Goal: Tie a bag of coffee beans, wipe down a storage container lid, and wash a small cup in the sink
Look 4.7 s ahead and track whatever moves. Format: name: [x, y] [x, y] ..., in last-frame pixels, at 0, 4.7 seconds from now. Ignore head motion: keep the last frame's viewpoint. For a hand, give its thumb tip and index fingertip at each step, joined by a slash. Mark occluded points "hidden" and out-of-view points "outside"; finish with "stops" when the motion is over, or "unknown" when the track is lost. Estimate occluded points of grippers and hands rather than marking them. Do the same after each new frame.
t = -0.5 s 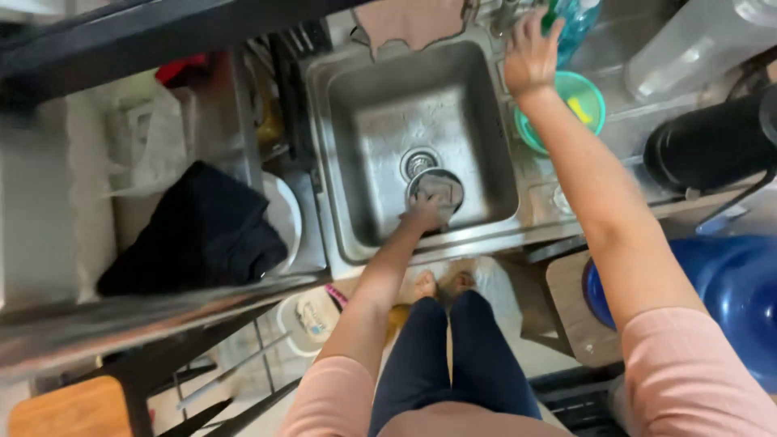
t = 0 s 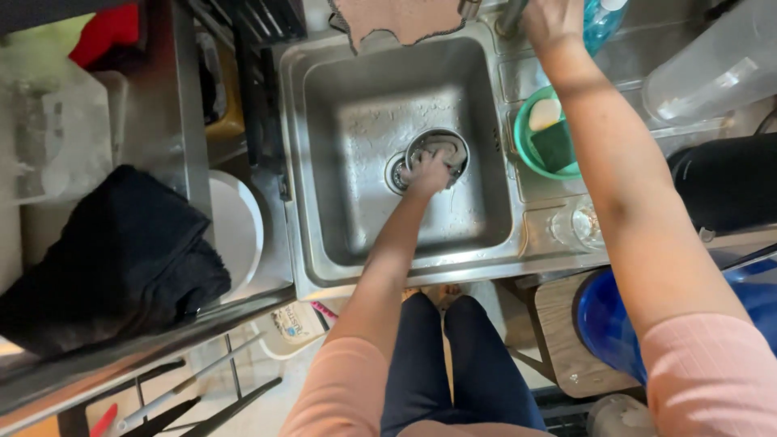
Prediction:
small round metal bowl: [437, 158] [419, 224]
left hand: [447, 170]/[446, 147] [408, 229]/[412, 217]
right hand: [537, 21]/[530, 28] [184, 116]/[222, 122]

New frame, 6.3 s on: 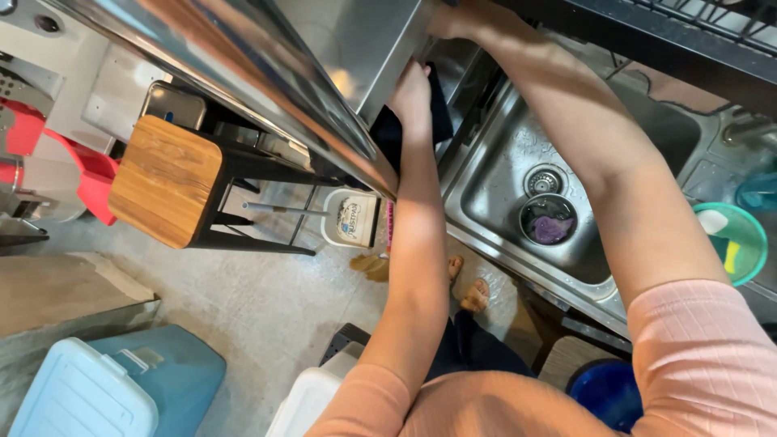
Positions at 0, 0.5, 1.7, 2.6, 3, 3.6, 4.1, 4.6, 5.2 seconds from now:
clear plastic container: hidden [443, 63] [576, 227] [517, 184] [524, 182] [549, 199] [538, 204] [527, 183] [498, 103]
white plastic spoon: hidden hidden hidden hidden hidden hidden [543, 222] [572, 206] hidden
left hand: [416, 63]/[420, 70] [438, 87]/[440, 94] [538, 228]/[531, 207] [496, 200]/[482, 183] [499, 201]/[485, 184] [512, 211]/[503, 193] [507, 212]/[499, 194] [499, 198]/[487, 183] [471, 138]/[447, 120]
right hand: [420, 24]/[424, 28] [461, 54]/[456, 51] [569, 239]/[550, 232] [601, 233]/[597, 220] [609, 223]/[603, 211] [568, 219]/[560, 215] [570, 234]/[554, 221] [590, 224]/[586, 217] [560, 222]/[556, 213]

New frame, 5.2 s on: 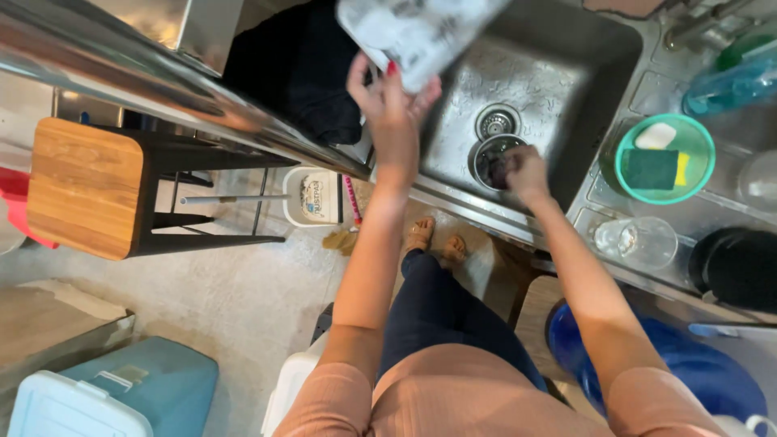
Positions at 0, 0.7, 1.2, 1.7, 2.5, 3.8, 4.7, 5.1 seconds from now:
purple cloth: [500, 174] [500, 174] [503, 170] [505, 159] [522, 143] [519, 144] [528, 131] [521, 137]
clear plastic container: [419, 27] outside outside stops
left hand: [392, 72]/[367, 58] outside [508, 121]/[512, 103] [495, 150]/[498, 141] [522, 137]/[510, 115] [525, 117]/[521, 133] [517, 135]/[512, 124] [503, 141]/[508, 134]
right hand: [517, 158]/[513, 150] [507, 162]/[506, 147] [504, 161]/[506, 158] [505, 159]/[495, 147] [518, 152]/[524, 148] [516, 125]/[511, 142] [528, 139]/[523, 135] [516, 146]/[517, 143]

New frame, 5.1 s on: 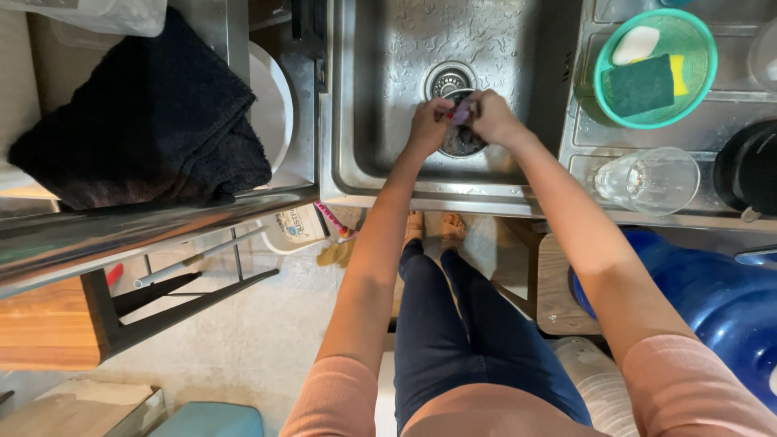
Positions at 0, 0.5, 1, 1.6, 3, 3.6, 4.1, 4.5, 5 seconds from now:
gray cloth: [461, 140] hidden hidden hidden [474, 127] [455, 134] [478, 112] [479, 108] [472, 127]
purple cloth: [461, 113] [463, 122] [483, 108] [472, 105] hidden hidden [471, 151] stops
left hand: [450, 116]/[453, 106] [452, 112]/[451, 103] [472, 93]/[477, 101] [466, 101]/[463, 101] [480, 101]/[474, 111] [441, 105]/[445, 100] [474, 77]/[471, 98] [472, 101]/[476, 113] [456, 106]/[451, 104]
right hand: [465, 117]/[466, 114] [469, 114]/[464, 113] [482, 88]/[480, 95] [475, 87]/[472, 96] [481, 100]/[477, 97] [458, 144]/[452, 132] [488, 80]/[485, 97] [474, 106]/[482, 104] [488, 119]/[488, 101]

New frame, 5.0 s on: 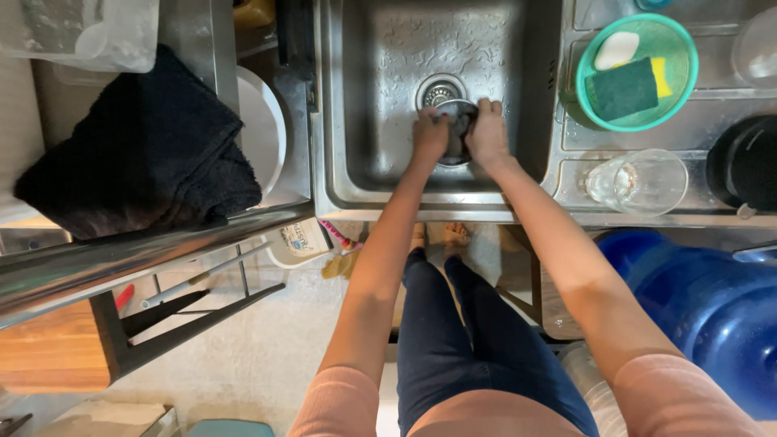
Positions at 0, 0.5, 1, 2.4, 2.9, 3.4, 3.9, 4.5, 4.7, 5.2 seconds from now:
gray cloth: [459, 131] [444, 134] [456, 104] [442, 140] [462, 118] [459, 111] [448, 124] [468, 118] [470, 118] [465, 124]
left hand: [442, 111]/[437, 110] [433, 113]/[434, 114] [438, 105]/[443, 110] [433, 118]/[437, 110] [455, 88]/[449, 106] [450, 106]/[447, 115] [436, 124]/[438, 125] [468, 86]/[467, 101] [464, 99]/[460, 108] [459, 101]/[461, 114]
right hand: [473, 122]/[473, 105] [444, 141]/[446, 122] [462, 90]/[463, 94] [439, 158]/[439, 140] [469, 114]/[466, 94] [459, 103]/[463, 103] [444, 156]/[443, 136] [469, 95]/[470, 97] [468, 103]/[477, 99] [474, 94]/[470, 99]

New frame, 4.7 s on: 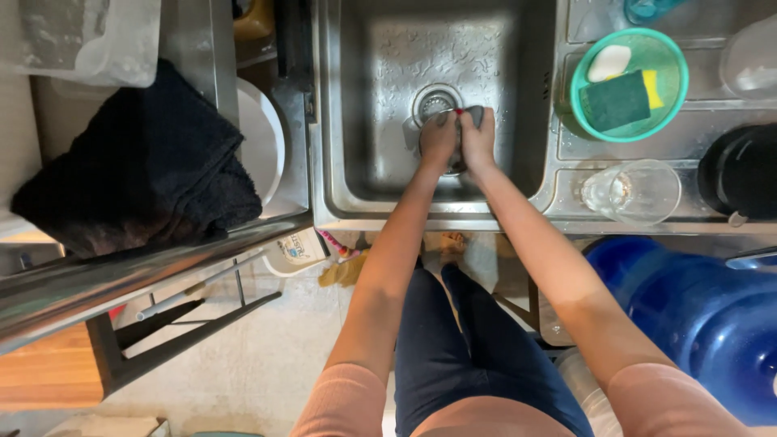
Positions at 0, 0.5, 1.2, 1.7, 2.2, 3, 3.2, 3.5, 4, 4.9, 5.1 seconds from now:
gray cloth: [465, 127] [459, 134] [446, 137] [463, 141] [469, 143] [447, 152] [448, 141] [460, 137] [468, 138] [449, 132] [462, 151]
left hand: [459, 110]/[455, 118] [454, 111]/[456, 123] [443, 130]/[444, 125] [457, 108]/[468, 115] [468, 108]/[464, 119] [438, 125]/[439, 119] [442, 136]/[443, 131] [439, 105]/[450, 112] [464, 112]/[461, 130] [453, 128]/[445, 134] [452, 125]/[443, 133]
right hand: [462, 113]/[472, 109] [468, 104]/[464, 109] [444, 140]/[448, 133] [464, 127]/[467, 121] [471, 120]/[469, 117] [446, 163]/[444, 151] [450, 148]/[450, 137] [467, 100]/[464, 109] [471, 119]/[467, 122] [444, 146]/[447, 147] [471, 138]/[468, 146]

